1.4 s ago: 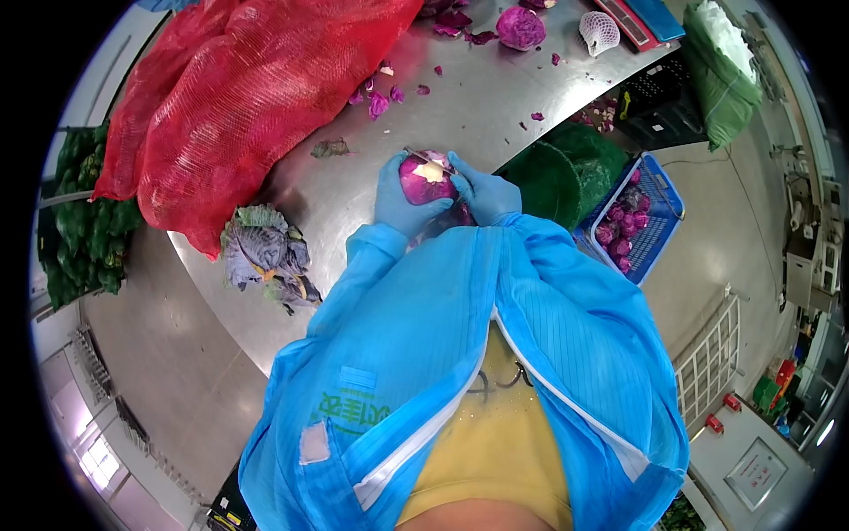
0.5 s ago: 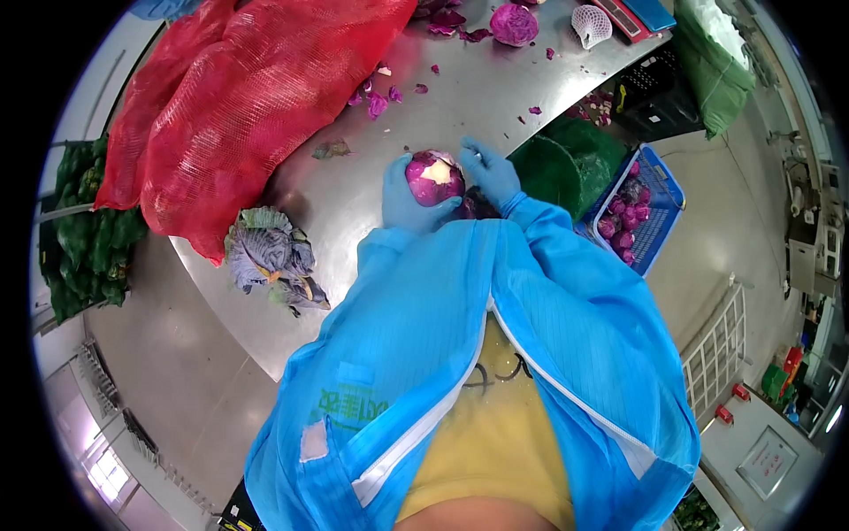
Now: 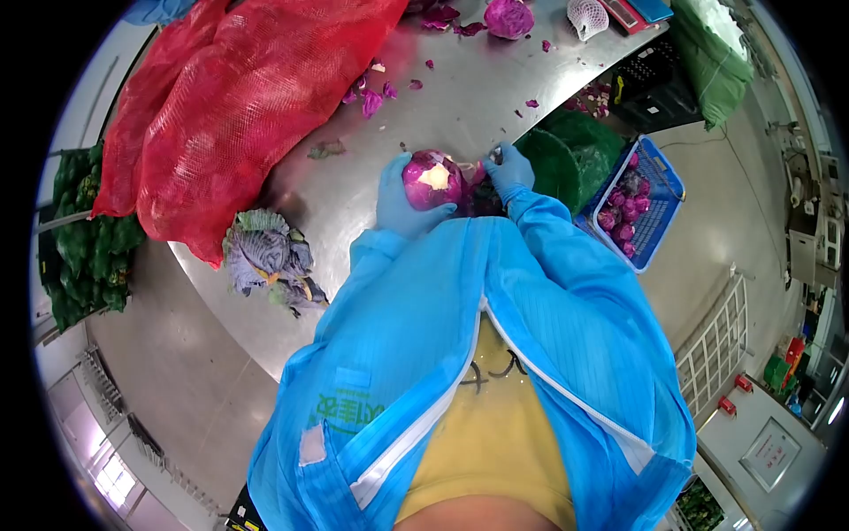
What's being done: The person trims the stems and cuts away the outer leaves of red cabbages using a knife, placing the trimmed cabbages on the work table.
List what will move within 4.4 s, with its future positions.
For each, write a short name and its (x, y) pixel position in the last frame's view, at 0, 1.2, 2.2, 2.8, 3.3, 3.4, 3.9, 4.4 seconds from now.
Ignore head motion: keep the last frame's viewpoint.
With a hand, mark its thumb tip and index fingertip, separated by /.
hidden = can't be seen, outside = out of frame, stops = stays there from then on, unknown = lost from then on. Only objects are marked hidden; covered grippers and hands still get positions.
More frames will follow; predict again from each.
red cabbage: (432, 182) (427, 184) (432, 185) (389, 193) (391, 190) (389, 191) (412, 171) (427, 183)
curved knife: (497, 154) (412, 182) (470, 154) (427, 177) (419, 156) (456, 127) (426, 154) (513, 137)
left hand: (450, 206)/(406, 156) (441, 212)/(412, 155) (445, 216)/(411, 160) (411, 208)/(348, 196) (401, 194)/(346, 189) (400, 199)/(349, 187) (424, 177)/(384, 166) (445, 204)/(400, 160)
right hand: (483, 158)/(495, 152) (447, 173)/(432, 158) (459, 162)/(467, 158) (418, 206)/(423, 163) (432, 197)/(436, 187) (454, 172)/(453, 165) (421, 201)/(452, 166) (501, 146)/(513, 140)

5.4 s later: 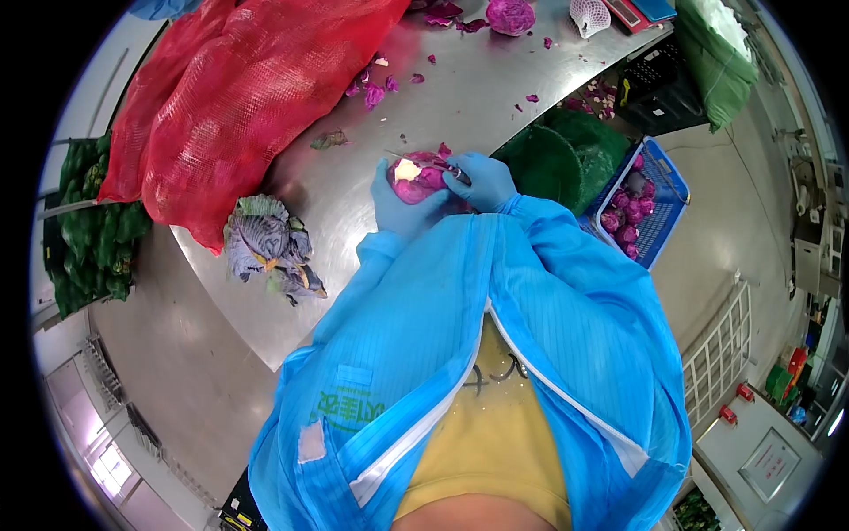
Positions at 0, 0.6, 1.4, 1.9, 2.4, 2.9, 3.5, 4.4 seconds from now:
red cabbage: (419, 178) (421, 172) (430, 166) (446, 161) (447, 173) (436, 182) (422, 189) (408, 183)
curved knife: (431, 165) (452, 149) (446, 139) (443, 133) (454, 118) (412, 146) (530, 122) (408, 139)
left hand: (439, 194)/(383, 160) (434, 204)/(397, 142) (449, 196)/(401, 142) (455, 190)/(415, 131) (457, 206)/(426, 143) (447, 210)/(408, 153) (433, 217)/(399, 168) (420, 220)/(388, 154)
right hand: (443, 180)/(449, 163) (446, 163)/(450, 134) (448, 159)/(447, 139) (460, 146)/(460, 137) (469, 126)/(476, 127) (440, 162)/(447, 149) (515, 152)/(529, 149) (427, 177)/(432, 155)

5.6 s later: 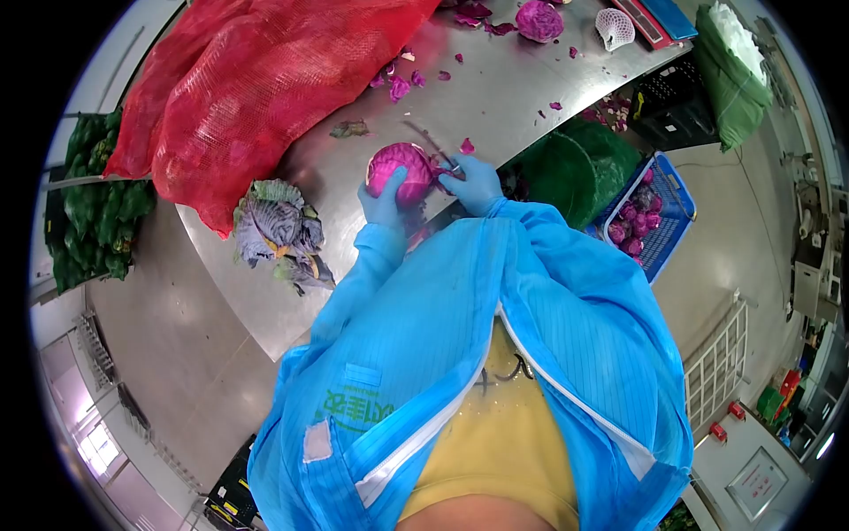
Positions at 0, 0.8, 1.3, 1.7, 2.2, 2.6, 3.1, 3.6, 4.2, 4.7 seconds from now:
red cabbage: (401, 174) (437, 162) (426, 176) (424, 174) (429, 169) (431, 168) (447, 170) (454, 169) (460, 169) (448, 168)
curved knife: (434, 146) (472, 130) (448, 145) (521, 114) (430, 155) (446, 152) (496, 104) (473, 134) (488, 135) (495, 128)
torn purple cabbage leaf: hidden hidden hidden (488, 145) (492, 125) stops
large purple cabbage leaf: hidden hidden hidden hidden hidden hidden (496, 140) (522, 115) stops
left hand: (402, 169)/(374, 175) (450, 182)/(413, 134) (434, 176)/(391, 164) (400, 161)/(416, 159) (432, 163)/(410, 147) (439, 166)/(412, 146) (457, 187)/(425, 146) (472, 194)/(423, 142) (477, 196)/(444, 141) (461, 195)/(421, 146)
right hand: (439, 180)/(445, 163) (463, 148)/(469, 152) (459, 183)/(467, 171) (508, 144)/(520, 129) (456, 171)/(457, 145) (459, 172)/(462, 149) (513, 130)/(518, 124) (469, 163)/(481, 151) (480, 176)/(493, 168) (504, 160)/(510, 133)

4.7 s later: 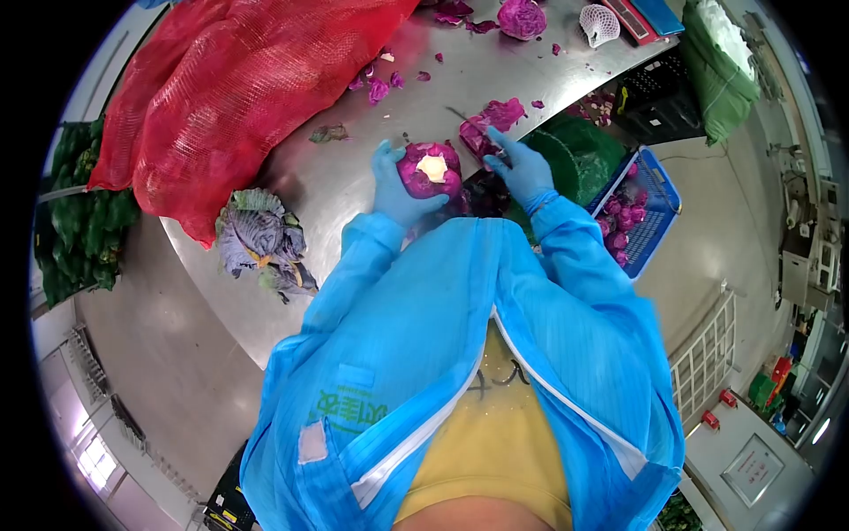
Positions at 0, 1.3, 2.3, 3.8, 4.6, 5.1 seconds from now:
red cabbage: (428, 171) (442, 160) (424, 180) (408, 178) (407, 167) (407, 166)
curved knife: (476, 129) (442, 138) (503, 111) (439, 160) (462, 147) (432, 135)
left hand: (442, 198)/(400, 150) (460, 186)/(415, 137) (442, 218)/(402, 163) (425, 210)/(382, 156) (430, 199)/(387, 150) (433, 194)/(385, 147)
right hand: (485, 161)/(491, 134) (459, 158)/(464, 140) (494, 138)/(510, 127) (438, 180)/(432, 153) (457, 182)/(464, 171) (429, 172)/(434, 140)

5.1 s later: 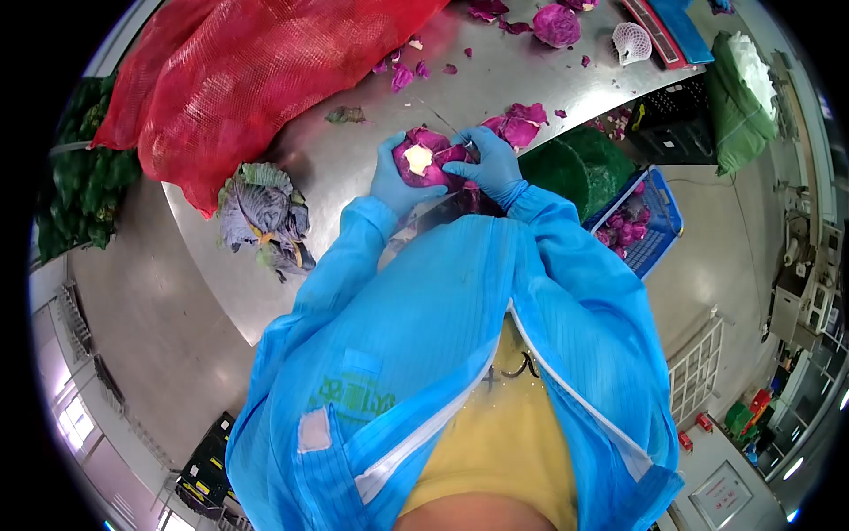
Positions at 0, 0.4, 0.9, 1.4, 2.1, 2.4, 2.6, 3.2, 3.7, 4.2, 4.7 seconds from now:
red cabbage: (424, 159) (425, 156) (424, 155) (400, 160) (423, 163) (422, 170) (421, 171) (422, 169) (439, 181) (440, 166) (434, 172)
curved knife: (454, 131) (457, 137) (460, 144) (435, 134) (447, 159) (431, 145) (491, 140) (554, 127) (493, 132) (450, 128) (486, 153)
left hand: (447, 191)/(405, 137) (446, 183)/(402, 133) (442, 177)/(400, 131) (408, 156)/(358, 150) (392, 144)/(426, 144) (388, 151)/(431, 149) (392, 155)/(430, 156) (425, 165)/(445, 154) (409, 164)/(427, 157) (451, 204)/(422, 136) (449, 202)/(403, 139)
right hand: (446, 168)/(456, 137) (487, 169)/(501, 146) (452, 171)/(452, 163) (434, 181)/(435, 158) (426, 198)/(457, 141) (450, 167)/(451, 156) (479, 143)/(486, 138) (522, 148)/(535, 150) (474, 174)/(471, 143) (441, 168)/(456, 146) (478, 167)/(485, 142)

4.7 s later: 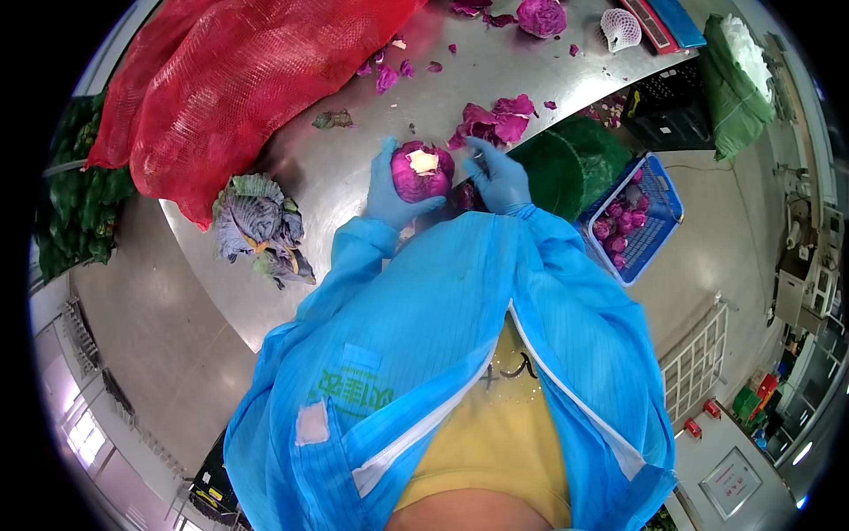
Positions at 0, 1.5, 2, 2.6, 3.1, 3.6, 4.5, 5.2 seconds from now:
red cabbage: (422, 173) (446, 160) (446, 161) (441, 167) (413, 168) (403, 164) stops
curved knife: (474, 150) (450, 135) (448, 128) (464, 115) (539, 116) (427, 128) (435, 121) (476, 131)
left hand: (439, 202)/(389, 141) (461, 186)/(426, 128) (461, 184)/(429, 128) (453, 192)/(422, 135) (432, 199)/(388, 140) (422, 200)/(379, 138) (422, 199)/(385, 138) (422, 189)/(377, 137)
right hand: (466, 165)/(472, 139) (468, 156)/(469, 141) (466, 149)/(466, 141) (457, 144)/(468, 134) (519, 143)/(541, 132) (431, 167)/(433, 135) (430, 169)/(431, 133) (457, 159)/(463, 157)

